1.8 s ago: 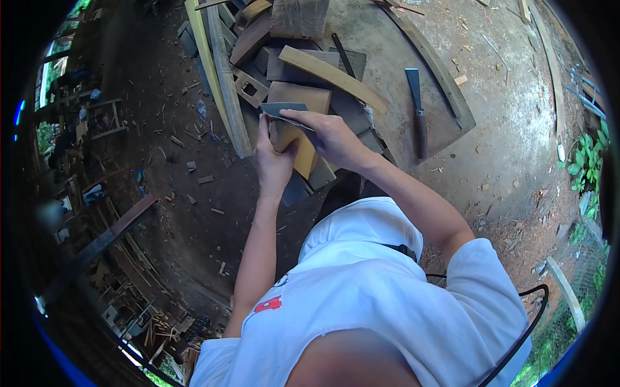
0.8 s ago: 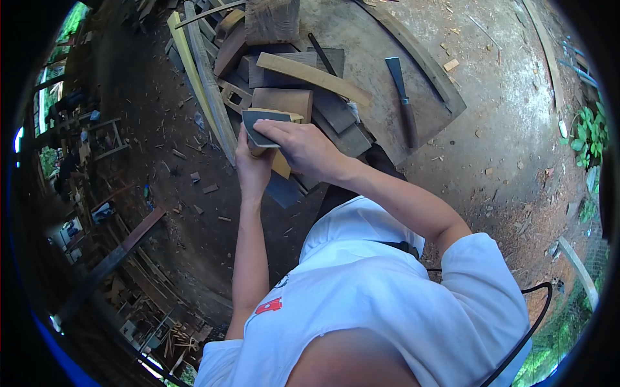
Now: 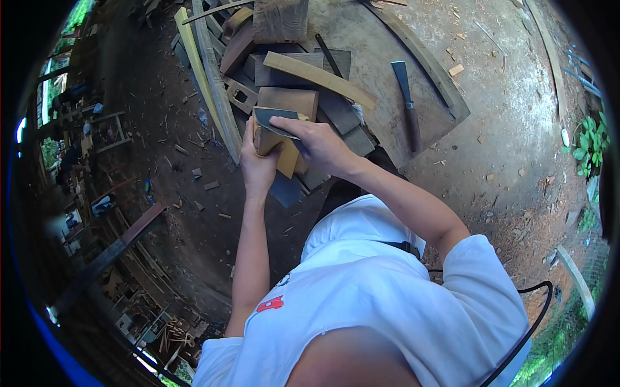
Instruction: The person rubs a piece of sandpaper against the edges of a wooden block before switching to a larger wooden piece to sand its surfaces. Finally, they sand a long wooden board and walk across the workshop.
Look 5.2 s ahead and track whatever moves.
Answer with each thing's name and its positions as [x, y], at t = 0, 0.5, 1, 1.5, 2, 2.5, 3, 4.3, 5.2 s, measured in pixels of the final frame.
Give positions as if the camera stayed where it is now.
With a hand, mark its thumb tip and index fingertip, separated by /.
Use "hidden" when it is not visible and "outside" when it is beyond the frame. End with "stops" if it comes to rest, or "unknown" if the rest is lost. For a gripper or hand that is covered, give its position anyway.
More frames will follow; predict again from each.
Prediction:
dark sandpaper sheet: [273, 120] [307, 114] [290, 117] [284, 124] [299, 116] [288, 116] [264, 121] [263, 120] [380, 91]
yellowish wedge-shaped wooden block: [277, 144] [281, 136] [281, 137] [280, 140] [279, 132] [279, 136] [276, 140] [272, 141] [264, 143]
left hand: [282, 145]/[253, 118] [284, 144]/[254, 117] [289, 148]/[260, 118] [290, 149]/[259, 118] [281, 148]/[252, 121] [282, 147]/[253, 121] [279, 144]/[253, 119] [271, 142]/[247, 114] [268, 172]/[241, 151]
right hand: [296, 140]/[277, 120] [320, 135]/[303, 115] [306, 134]/[288, 117] [306, 141]/[281, 122] [316, 134]/[295, 114] [311, 137]/[289, 116] [291, 139]/[270, 119] [286, 139]/[267, 122] [327, 114]/[323, 108]

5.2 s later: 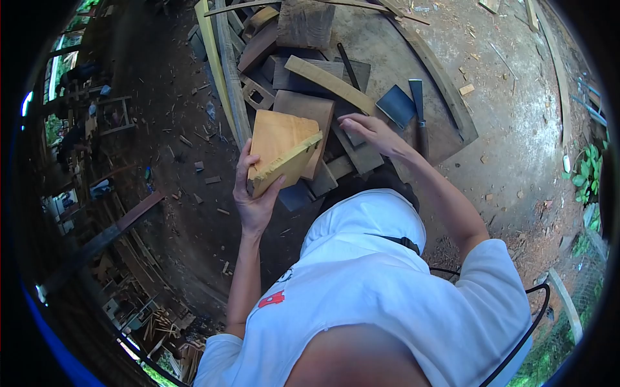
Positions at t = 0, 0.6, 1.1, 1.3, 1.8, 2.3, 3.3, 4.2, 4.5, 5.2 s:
dark sandpaper sheet: [397, 106] [397, 106] [397, 106] [397, 106] [397, 106] [395, 102] [306, 105] [321, 110] [345, 109] [316, 86]
yellowish wedge-shaped wooden block: [283, 149] [288, 160] [296, 143] [297, 141] [290, 140] [332, 127] [307, 127] [305, 127] [305, 128] [294, 121]
left hand: [283, 178]/[260, 155] [274, 169]/[245, 152] [278, 160]/[281, 155] [286, 160]/[292, 154] [293, 160]/[272, 150] [334, 142]/[323, 112] [300, 135]/[294, 126] [305, 135]/[300, 122] [300, 144]/[294, 133] [298, 136]/[285, 122]
right hand: [346, 126]/[341, 119] [336, 132]/[325, 142] [307, 132]/[310, 132] [291, 133]/[299, 114] [314, 106]/[307, 95] [396, 129]/[400, 105] [314, 120]/[316, 118] [328, 121]/[329, 121] [346, 119]/[347, 122] [312, 100]/[307, 87]

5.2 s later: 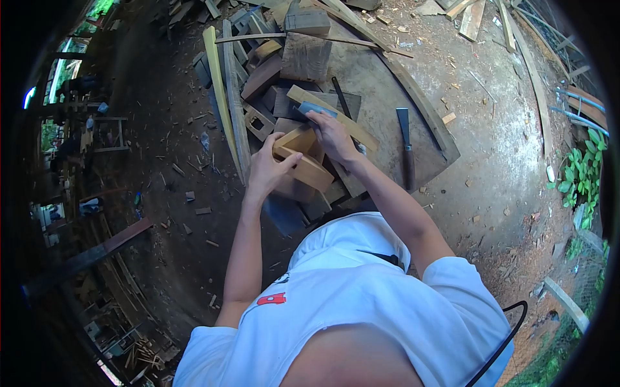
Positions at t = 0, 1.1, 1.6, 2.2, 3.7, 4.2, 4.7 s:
dark sandpaper sheet: [316, 111] [278, 135] [305, 111] [281, 135] [295, 122] [315, 109] [308, 109]
right hand: [311, 125]/[307, 113] [291, 158]/[281, 135] [311, 128]/[305, 111] [296, 155]/[287, 136] [306, 142]/[303, 128] [316, 122]/[314, 117] [308, 125]/[306, 117]

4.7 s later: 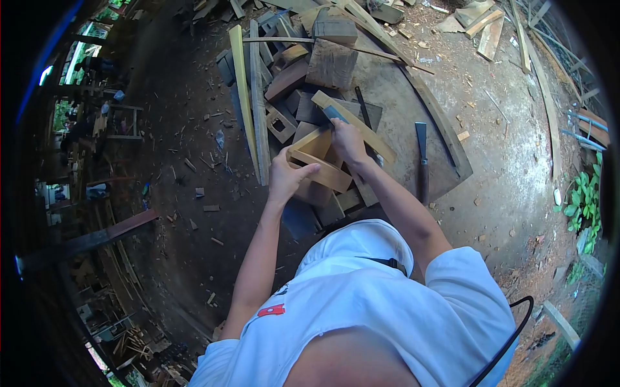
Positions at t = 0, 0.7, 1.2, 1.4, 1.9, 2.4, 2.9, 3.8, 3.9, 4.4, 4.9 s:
dark sandpaper sheet: [334, 115] [296, 143] [312, 118] [303, 128] [307, 119] [308, 121] [303, 142] [312, 137] [328, 118] [326, 121] [310, 136]
yellowish wedge-shaped wooden block: [310, 141] [309, 139] [300, 142] [306, 141] [301, 139] [306, 142] [321, 136] [329, 138] [320, 146] [326, 139] [329, 136]
left hand: [318, 166]/[301, 148] [310, 172]/[298, 154] [316, 165]/[301, 148] [317, 161]/[302, 143] [320, 163]/[301, 146] [327, 170]/[307, 148] [325, 172]/[312, 152] [326, 172]/[319, 154] [327, 170]/[320, 149] [331, 170]/[320, 149] [327, 174]/[318, 151]
right hand: [332, 130]/[330, 123] [304, 154]/[295, 139] [316, 135]/[316, 133] [309, 144]/[307, 142] [310, 130]/[312, 129] [314, 136]/[312, 132] [318, 165]/[306, 144] [326, 156]/[316, 138] [335, 139]/[328, 123] [334, 143]/[328, 127] [327, 157]/[315, 138]

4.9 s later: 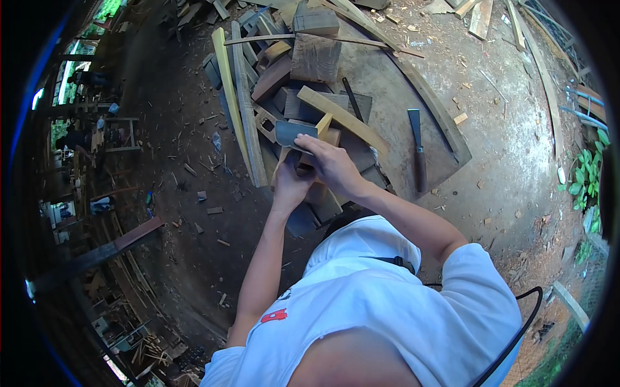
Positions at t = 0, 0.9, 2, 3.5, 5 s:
dark sandpaper sheet: [294, 135] [303, 121] [293, 130] [318, 110] [313, 125]
yellowish wedge-shaped wooden block: [316, 133] [309, 141] [315, 131] [309, 144] [314, 146]
right hand: [314, 155]/[300, 138] [318, 141]/[309, 126] [311, 152]/[300, 136] [326, 125]/[320, 118] [327, 132]/[316, 124]

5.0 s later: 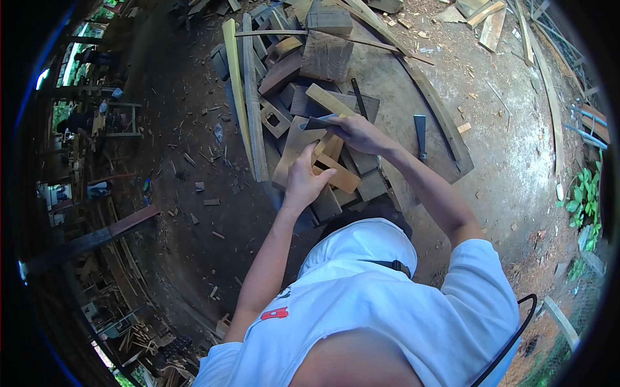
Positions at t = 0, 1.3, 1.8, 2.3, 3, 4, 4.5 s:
dark sandpaper sheet: [321, 123] [342, 112] [330, 110] [324, 106] [342, 102] [307, 106] [339, 107]
yellowish wedge-shaped wooden block: [321, 144] [329, 138] [318, 128] [319, 132] [325, 125] [317, 129] [320, 124]
left hand: [333, 171]/[317, 140] [332, 169]/[320, 141] [319, 153]/[317, 127] [325, 158]/[318, 129] [327, 156]/[319, 128] [325, 153]/[313, 136] [329, 150]/[319, 131]
right hand: [334, 131]/[324, 122] [350, 125]/[343, 115] [335, 134]/[331, 117] [332, 124]/[327, 110] [349, 116]/[345, 109] [332, 123]/[323, 112] [355, 110]/[353, 106]

